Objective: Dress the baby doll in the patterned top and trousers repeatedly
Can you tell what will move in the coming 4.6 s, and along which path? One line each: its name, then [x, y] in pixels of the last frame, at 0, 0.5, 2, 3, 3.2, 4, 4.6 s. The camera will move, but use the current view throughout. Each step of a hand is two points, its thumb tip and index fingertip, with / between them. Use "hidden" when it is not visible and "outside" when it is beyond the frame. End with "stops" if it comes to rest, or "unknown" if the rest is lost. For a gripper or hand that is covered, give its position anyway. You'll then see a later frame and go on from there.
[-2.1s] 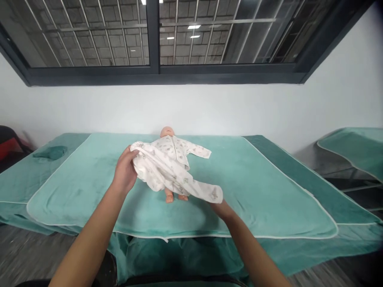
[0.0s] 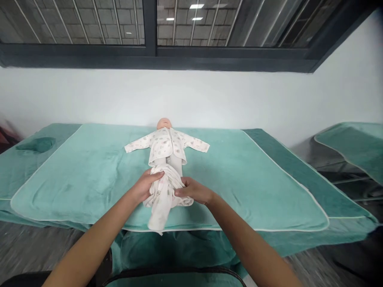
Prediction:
patterned baby trousers: [165, 194] [178, 200] [175, 186] [169, 178] [168, 181] [166, 176] [169, 173]
left hand: [165, 172]/[168, 171] [173, 189]/[174, 186] [173, 168]/[177, 162] [169, 170]/[173, 163] [170, 180]/[172, 177] [166, 152]/[164, 154] [166, 157]/[165, 154]
right hand: [175, 191]/[169, 189] [183, 188]/[184, 189] [188, 172]/[185, 170] [175, 161]/[173, 160] [172, 181]/[174, 173] [171, 169]/[170, 165] [171, 170]/[168, 165]

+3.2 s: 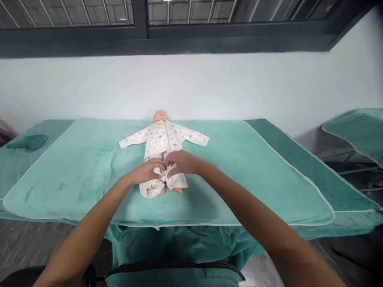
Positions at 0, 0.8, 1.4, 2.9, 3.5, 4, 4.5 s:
patterned baby trousers: [163, 179] [160, 173] [163, 170] [163, 171] [164, 186] [159, 187] [158, 186]
left hand: [164, 178]/[167, 174] [161, 147]/[159, 150] [160, 152]/[160, 150] [156, 155]/[156, 153] [158, 188]/[155, 183] [149, 197]/[146, 191] [151, 188]/[150, 184]
right hand: [167, 178]/[169, 170] [165, 165]/[164, 161] [165, 167]/[162, 161] [157, 160]/[155, 157] [159, 170]/[161, 168] [158, 172]/[159, 171] [157, 172]/[157, 172]

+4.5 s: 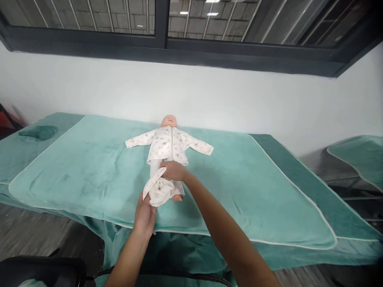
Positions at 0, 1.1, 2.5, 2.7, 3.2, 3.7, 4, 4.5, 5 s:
patterned baby trousers: [160, 188] [163, 179] [165, 179] [165, 179] [163, 178] [165, 177] [165, 174] [167, 164] [168, 168]
left hand: [153, 189]/[152, 186] [155, 163]/[153, 160] [134, 151]/[133, 151] [152, 163]/[153, 163] [152, 162]/[153, 162] [150, 159]/[151, 159] [153, 154]/[154, 156] [154, 137]/[155, 140] [157, 141]/[157, 147]
right hand: [160, 175]/[161, 174] [162, 175]/[162, 172] [208, 157]/[210, 162] [187, 163]/[187, 162] [173, 167]/[172, 169] [176, 167]/[184, 168] [179, 156]/[181, 158] [177, 136]/[180, 140] [182, 149]/[181, 148]

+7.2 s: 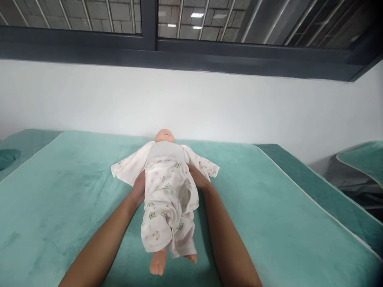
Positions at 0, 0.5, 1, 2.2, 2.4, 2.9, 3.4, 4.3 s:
patterned baby trousers: [169, 204] [179, 204] [166, 206] [166, 197] [167, 198] [166, 199] [165, 196] [167, 192]
left hand: [156, 167]/[159, 166] [158, 169]/[162, 167] [148, 161]/[146, 168] [151, 154]/[147, 156] [148, 158]/[149, 158] [150, 178]/[153, 171] [156, 171]/[156, 163] [158, 166]/[157, 160]
right hand: [177, 174]/[175, 172] [184, 165]/[185, 164] [182, 168]/[184, 166] [170, 152]/[174, 153] [178, 156]/[179, 156] [182, 164]/[182, 164] [181, 164]/[182, 167] [179, 165]/[183, 167]

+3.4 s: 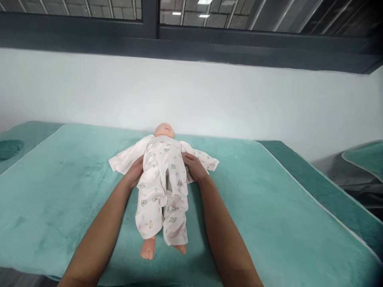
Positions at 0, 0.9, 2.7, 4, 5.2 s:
right hand: [180, 158]/[181, 160] [178, 158]/[182, 161] [182, 155]/[183, 153] [172, 142]/[172, 141] [176, 250]/[168, 240]

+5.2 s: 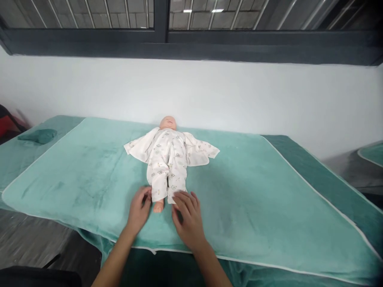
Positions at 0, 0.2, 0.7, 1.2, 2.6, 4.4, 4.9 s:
left hand: [150, 195]/[155, 189] [157, 210]/[157, 192] [155, 210]/[156, 196] [155, 210]/[154, 198] [149, 202]/[150, 196] [162, 165]/[162, 164] [158, 167]/[160, 163]
right hand: [176, 208]/[170, 198] [169, 203]/[162, 196] [162, 214]/[155, 214] [183, 211]/[184, 198] [187, 213]/[180, 209] unknown

